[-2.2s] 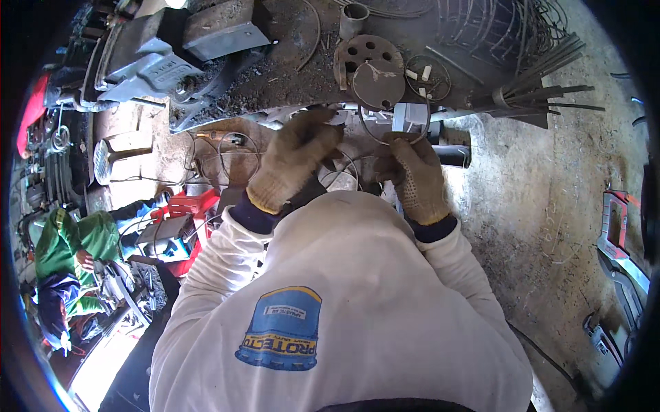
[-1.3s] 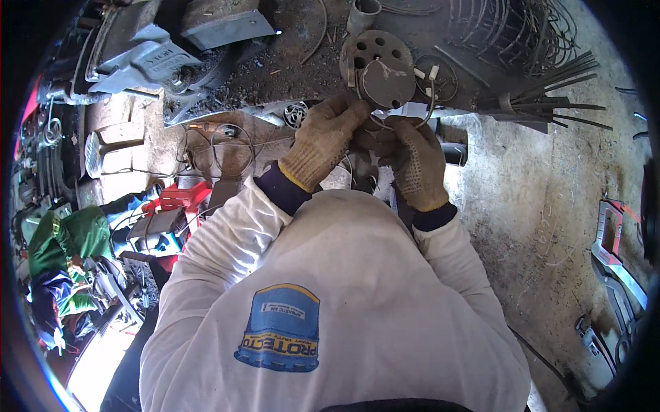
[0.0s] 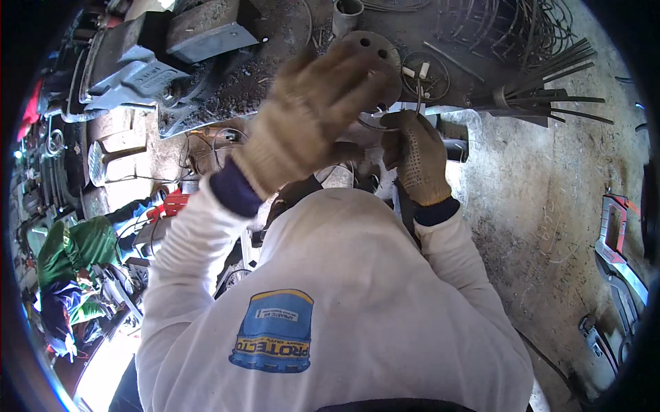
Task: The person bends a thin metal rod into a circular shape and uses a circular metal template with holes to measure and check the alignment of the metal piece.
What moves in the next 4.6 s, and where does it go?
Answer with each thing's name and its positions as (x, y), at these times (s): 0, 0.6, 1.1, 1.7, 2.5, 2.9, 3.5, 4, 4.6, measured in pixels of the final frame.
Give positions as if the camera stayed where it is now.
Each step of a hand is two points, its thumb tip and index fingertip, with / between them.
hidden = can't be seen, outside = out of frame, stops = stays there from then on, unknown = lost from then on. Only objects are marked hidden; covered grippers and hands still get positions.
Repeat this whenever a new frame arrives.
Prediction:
U-shaped thin metal rod: (387, 129) (402, 122) hidden hidden hidden (396, 112) (365, 145) (288, 12) (285, 13)
left hand: (351, 141)/(373, 66) (376, 133)/(409, 87) (383, 127)/(408, 101) (394, 117)/(419, 83) (399, 116)/(425, 88) (388, 117)/(417, 66) (335, 135)/(354, 94) (246, 106)/(284, 82) (171, 105)/(262, 64)
right hand: (403, 119)/(384, 124) (420, 79)/(443, 63) (462, 91)/(428, 59) (471, 81)/(426, 48) (470, 64)/(423, 35) (422, 75)/(424, 54) (409, 84)/(390, 85) (410, 71)/(387, 55) (422, 63)/(383, 56)

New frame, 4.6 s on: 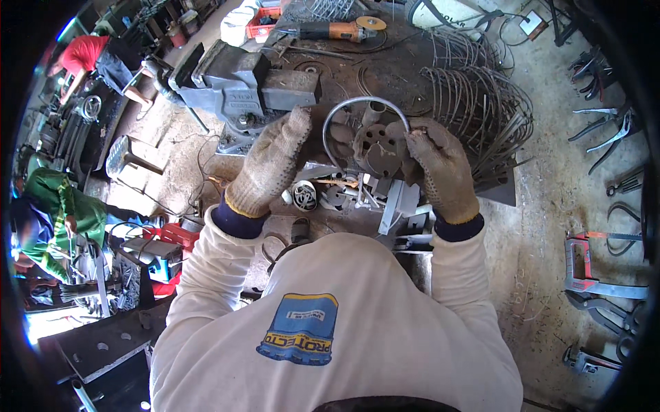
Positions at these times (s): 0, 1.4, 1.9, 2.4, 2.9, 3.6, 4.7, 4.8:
U-shaped thin metal rod: (357, 99) (348, 198) (353, 202) (329, 198) (332, 182) (330, 189) stops
left hand: (305, 111)/(338, 120) (327, 160)/(337, 160) (329, 180)/(338, 179) (317, 157)/(326, 152) (328, 141)/(333, 143) (320, 153)/(317, 156) (317, 147)/(321, 148) (320, 140)/(324, 141)
right hand: (412, 135)/(395, 132) (397, 173)/(383, 185) (369, 195)/(357, 198) (346, 197)/(337, 202) (345, 182)/(337, 186) (348, 184)/(340, 191) (346, 186)/(329, 190) (343, 184)/(327, 188)

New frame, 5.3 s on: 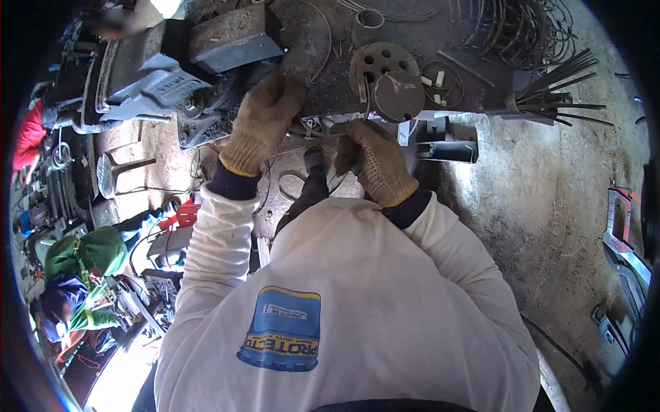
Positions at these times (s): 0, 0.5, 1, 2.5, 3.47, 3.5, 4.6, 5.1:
U-shaped thin metal rod: (330, 136) (330, 140) (327, 143) outside hidden hidden outside outside
left hand: (301, 94)/(300, 96) (299, 99)/(300, 103) (292, 104)/(295, 108) (282, 101)/(292, 68) (111, 17)/outside (106, 18)/outside (270, 139)/(275, 120) (275, 148)/(282, 136)
right hand: (354, 127)/(339, 132) (349, 131)/(337, 139) (352, 149)/(334, 137) (479, 31)/(434, 33) unknown

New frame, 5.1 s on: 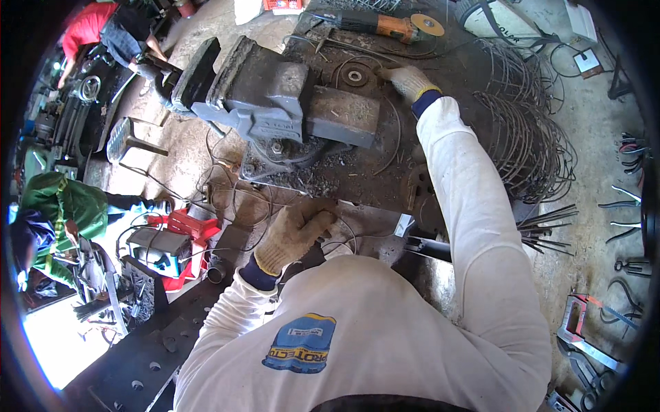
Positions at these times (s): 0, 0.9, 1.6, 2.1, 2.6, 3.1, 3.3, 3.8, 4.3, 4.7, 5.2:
gently curved thin metal rod: (399, 133) (402, 134) (419, 229) (433, 252) (406, 236) (407, 232) (400, 229) (393, 227) (399, 228) stops
left hand: (328, 216)/(333, 207) (380, 173)/(380, 163) (379, 238)/(395, 225) (377, 264)/(384, 245) (377, 229)/(375, 227) (375, 221)/(389, 224) (376, 218)/(383, 220) (364, 212)/(375, 219) (366, 212)/(372, 218) (370, 211)/(376, 218) (376, 220)/(389, 216)
right hand: (380, 71)/(387, 74) (468, 172)/(463, 162) (431, 254)/(423, 235) (417, 249)/(402, 246) (416, 222)/(399, 222) (402, 229)/(395, 219) (405, 218)/(391, 214) (399, 221)/(385, 213) (405, 237)/(412, 225) (408, 228)/(442, 183) (406, 229)/(445, 181)

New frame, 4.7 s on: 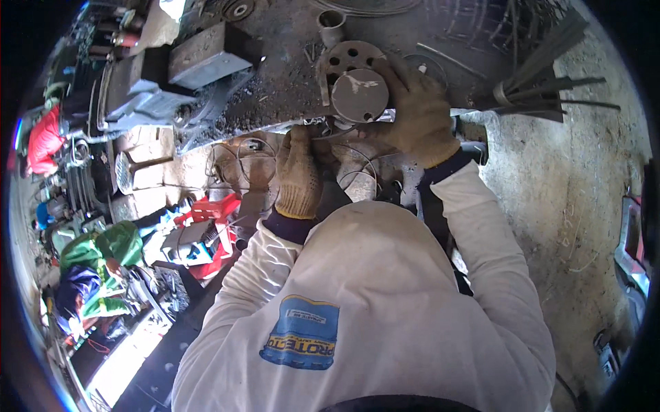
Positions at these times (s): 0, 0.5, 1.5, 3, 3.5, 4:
gently curved thin metal rod: (338, 134) (343, 134) (337, 126) hidden (370, 154) (329, 134)
left hand: (297, 127)/(319, 132) (306, 135)/(333, 124) (306, 98)/(314, 121) (338, 149)/(350, 146) (327, 150)/(337, 149) (301, 111)/(327, 122)
right hand: (364, 131)/(379, 59) (363, 132)/(380, 55) (372, 130)/(373, 61) (365, 174)/(371, 153) (381, 139)/(369, 147) (351, 142)/(345, 129)

